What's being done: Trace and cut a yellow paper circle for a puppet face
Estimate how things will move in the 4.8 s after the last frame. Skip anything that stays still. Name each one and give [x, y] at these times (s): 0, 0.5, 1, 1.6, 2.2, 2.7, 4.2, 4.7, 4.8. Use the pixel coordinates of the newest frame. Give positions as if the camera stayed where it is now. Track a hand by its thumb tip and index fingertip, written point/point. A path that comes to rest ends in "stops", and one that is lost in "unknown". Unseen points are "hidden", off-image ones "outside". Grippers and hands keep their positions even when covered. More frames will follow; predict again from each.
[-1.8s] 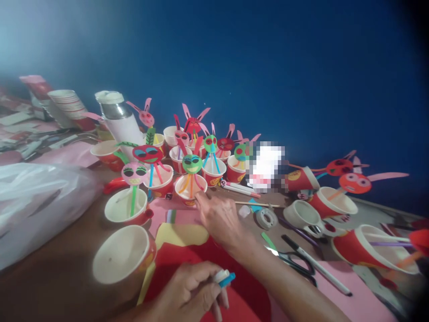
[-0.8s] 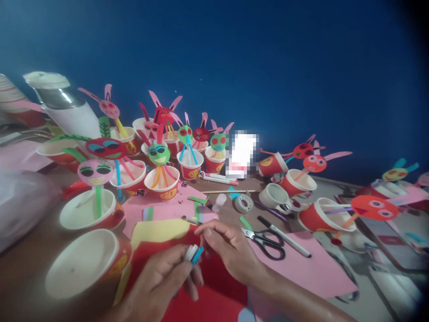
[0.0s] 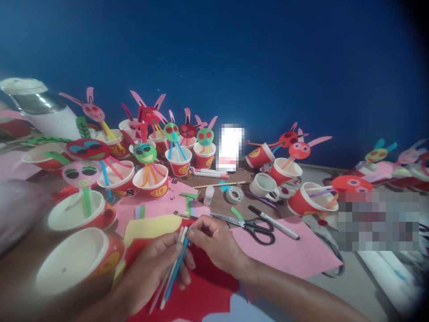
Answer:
white and pale pink straws: [172, 266] [166, 265] [168, 261] [171, 252] [164, 272] [165, 265] [168, 268] [167, 265] [167, 264]
blue straw: [176, 268] [171, 266] [173, 261] [173, 263] [167, 269] [173, 263] [176, 261] [175, 254] [175, 253]
left hand: [186, 243]/[189, 250] [182, 241]/[186, 249] [186, 243]/[185, 254] [184, 243]/[184, 253] [180, 247]/[181, 259] [181, 240]/[186, 243] [183, 240]/[184, 244] [180, 234]/[180, 235] [179, 232]/[179, 234]
right hand: [188, 231]/[192, 237] [188, 232]/[187, 240] [185, 237]/[192, 242] [186, 239]/[196, 245] [194, 235]/[197, 242] [197, 225]/[200, 241] [199, 227]/[200, 247] [204, 227]/[210, 244] [205, 229]/[215, 246]

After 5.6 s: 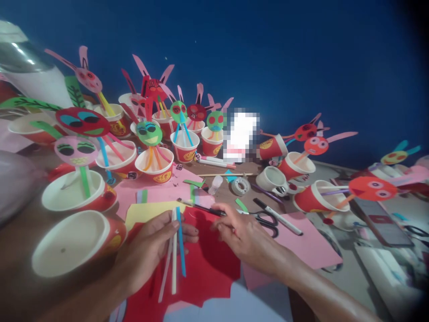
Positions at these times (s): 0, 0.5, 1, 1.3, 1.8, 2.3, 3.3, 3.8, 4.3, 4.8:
blue straw: [181, 241] [182, 242] [181, 243] [181, 242] [182, 240] [183, 240] [186, 240] [245, 226] [231, 200] [231, 200]
right hand: [223, 227]/[211, 211] [244, 212]/[231, 216] [235, 211]/[232, 218] [234, 211]/[233, 219] [211, 233]/[216, 248] [216, 229]/[205, 218] [192, 248]/[194, 257] [249, 230]/[254, 237] [278, 200]/[282, 206] [285, 211]/[289, 215]

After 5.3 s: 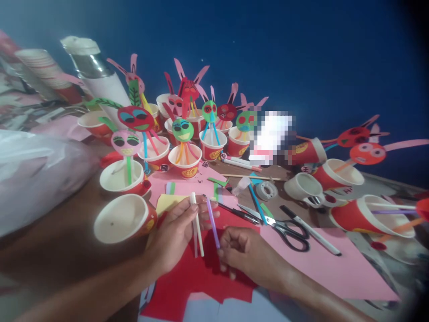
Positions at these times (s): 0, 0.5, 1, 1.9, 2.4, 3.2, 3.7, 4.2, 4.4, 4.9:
white and pale pink straws: [197, 225] [195, 226] [191, 229] [193, 231] [207, 221] [209, 233] [203, 247] stops
purple straw: [213, 224] [199, 216] [196, 223] [198, 226] [208, 223] [204, 246] [203, 252] [207, 248] [206, 249] [208, 242]
left hand: [202, 206]/[205, 200] [199, 206]/[205, 200] [198, 205]/[199, 203] [203, 209]/[206, 213] [217, 227]/[217, 235] [219, 230]/[221, 239] [218, 229]/[222, 238] [220, 230]/[222, 238] [220, 232]/[222, 240] [217, 229]/[220, 234]
right hand: [218, 252]/[224, 256] [208, 241]/[214, 248] [208, 233]/[212, 251] [204, 252]/[217, 260] [218, 223]/[212, 217] [217, 223]/[221, 229] [216, 221]/[221, 225] [216, 222]/[222, 227] [216, 223]/[223, 229] [222, 219]/[214, 211]

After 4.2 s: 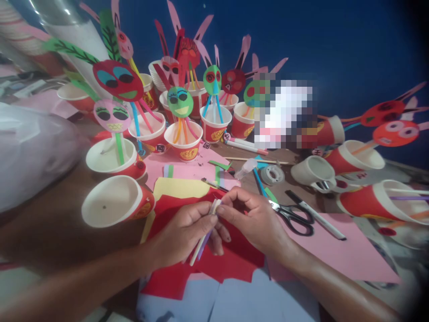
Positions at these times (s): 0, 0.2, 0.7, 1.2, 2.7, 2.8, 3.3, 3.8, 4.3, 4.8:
white and pale pink straws: [205, 231] [204, 230] [202, 229] [202, 231] [199, 230] [199, 229] [199, 226] [196, 221] [173, 204] [185, 204]
purple straw: [207, 236] [205, 238] [207, 230] [207, 232] [203, 231] [203, 231] [203, 227] [201, 222] [180, 202] [191, 201]
left hand: [221, 215]/[224, 223] [221, 217]/[224, 225] [218, 213]/[222, 218] [219, 214]/[222, 219] [216, 210]/[220, 216] [217, 210]/[219, 215] [212, 208]/[220, 212] [205, 206]/[211, 208] [186, 204]/[191, 204] [193, 203]/[197, 208]
right hand: [217, 206]/[224, 212] [217, 208]/[224, 213] [224, 203]/[215, 195] [225, 204]/[213, 201] [221, 208]/[211, 198] [221, 208]/[211, 197] [221, 217]/[214, 196] unknown

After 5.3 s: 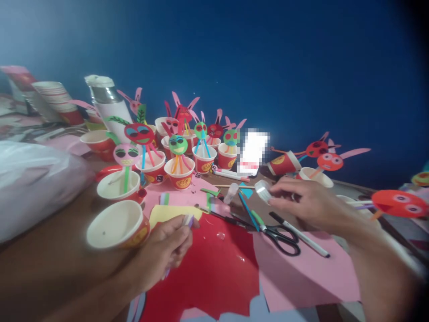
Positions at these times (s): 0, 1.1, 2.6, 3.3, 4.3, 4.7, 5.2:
white and pale pink straws: [185, 224] [172, 239] [178, 240] [183, 236] [183, 222] [189, 228] [191, 233]
purple straw: [190, 224] [175, 239] [181, 240] [187, 233] [187, 222] [194, 229] [195, 234]
roll of clear tape: [263, 191] [196, 220] [202, 239] [207, 242] [214, 227] [212, 233] [213, 247]
left hand: [190, 227]/[193, 234] [184, 222]/[172, 237] [197, 227]/[195, 229] [199, 230]/[197, 231] [205, 221]/[201, 213] [211, 234]/[207, 230] [209, 247]/[208, 243]
right hand: [266, 200]/[265, 198] [226, 216]/[216, 208] [214, 253]/[210, 246] [220, 242]/[217, 245] [223, 235]/[224, 235] [216, 238]/[219, 240] [221, 255]/[227, 254]

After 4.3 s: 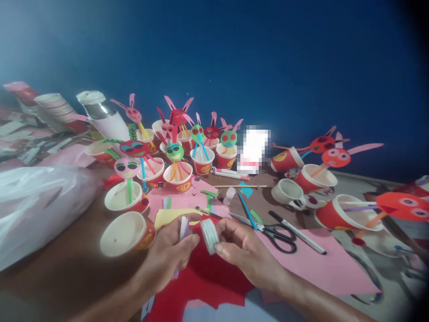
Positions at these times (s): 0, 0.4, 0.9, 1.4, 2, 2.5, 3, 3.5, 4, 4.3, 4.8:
white and pale pink straws: [182, 233] [188, 236] [189, 243] [191, 239] [192, 239] [192, 240] [193, 239] [194, 239] [193, 237] [194, 239] [186, 233]
purple straw: [186, 232] [192, 237] [192, 244] [194, 241] [195, 241] [195, 242] [196, 241] [197, 240] [196, 238] [198, 240] [189, 232]
roll of clear tape: [210, 236] [208, 241] [209, 253] [208, 246] [208, 251] [209, 252] [208, 253] [208, 251] [209, 250] [208, 252] [214, 239]
left hand: [201, 232]/[200, 221] [208, 243]/[205, 238] [204, 257]/[205, 252] [204, 251]/[198, 244] [198, 255]/[202, 245] [196, 256]/[202, 245] [200, 255]/[199, 254] [198, 256]/[201, 254] [199, 249]/[203, 250] [196, 254]/[201, 253] [198, 237]/[196, 240]
right hand: [216, 247]/[218, 246] [210, 249]/[214, 250] [216, 264]/[221, 264] [205, 258]/[213, 255] [210, 262]/[209, 257] [209, 262]/[207, 256] [209, 262]/[206, 258] [209, 258]/[209, 256] [210, 256]/[207, 255] [209, 258]/[206, 256] [218, 246]/[212, 240]

